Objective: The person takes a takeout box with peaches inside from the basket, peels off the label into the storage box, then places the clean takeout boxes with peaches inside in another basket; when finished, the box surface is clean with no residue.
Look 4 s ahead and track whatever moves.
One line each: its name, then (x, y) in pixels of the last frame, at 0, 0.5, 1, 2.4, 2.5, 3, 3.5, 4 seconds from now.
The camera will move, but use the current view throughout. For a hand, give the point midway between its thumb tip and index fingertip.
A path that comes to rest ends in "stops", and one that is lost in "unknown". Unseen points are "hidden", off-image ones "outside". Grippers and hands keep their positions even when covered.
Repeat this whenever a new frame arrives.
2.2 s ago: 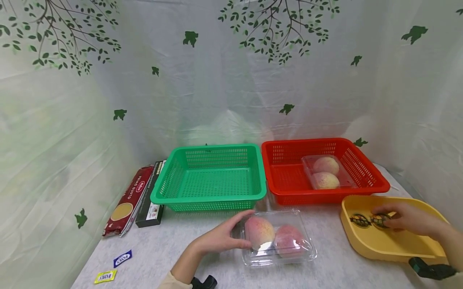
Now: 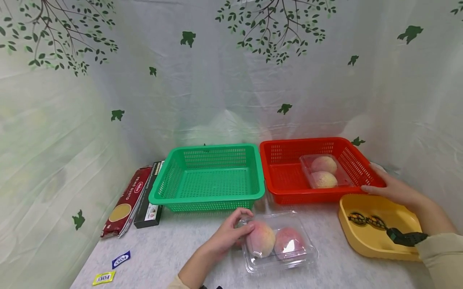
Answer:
clear plastic box with two pink peaches: (278, 242) (276, 244) (281, 217) (295, 167) (295, 167) (299, 167) (299, 170) hidden
left hand: (248, 219) (249, 223) (247, 198) (275, 154) (276, 155) (283, 165) (284, 169) unknown

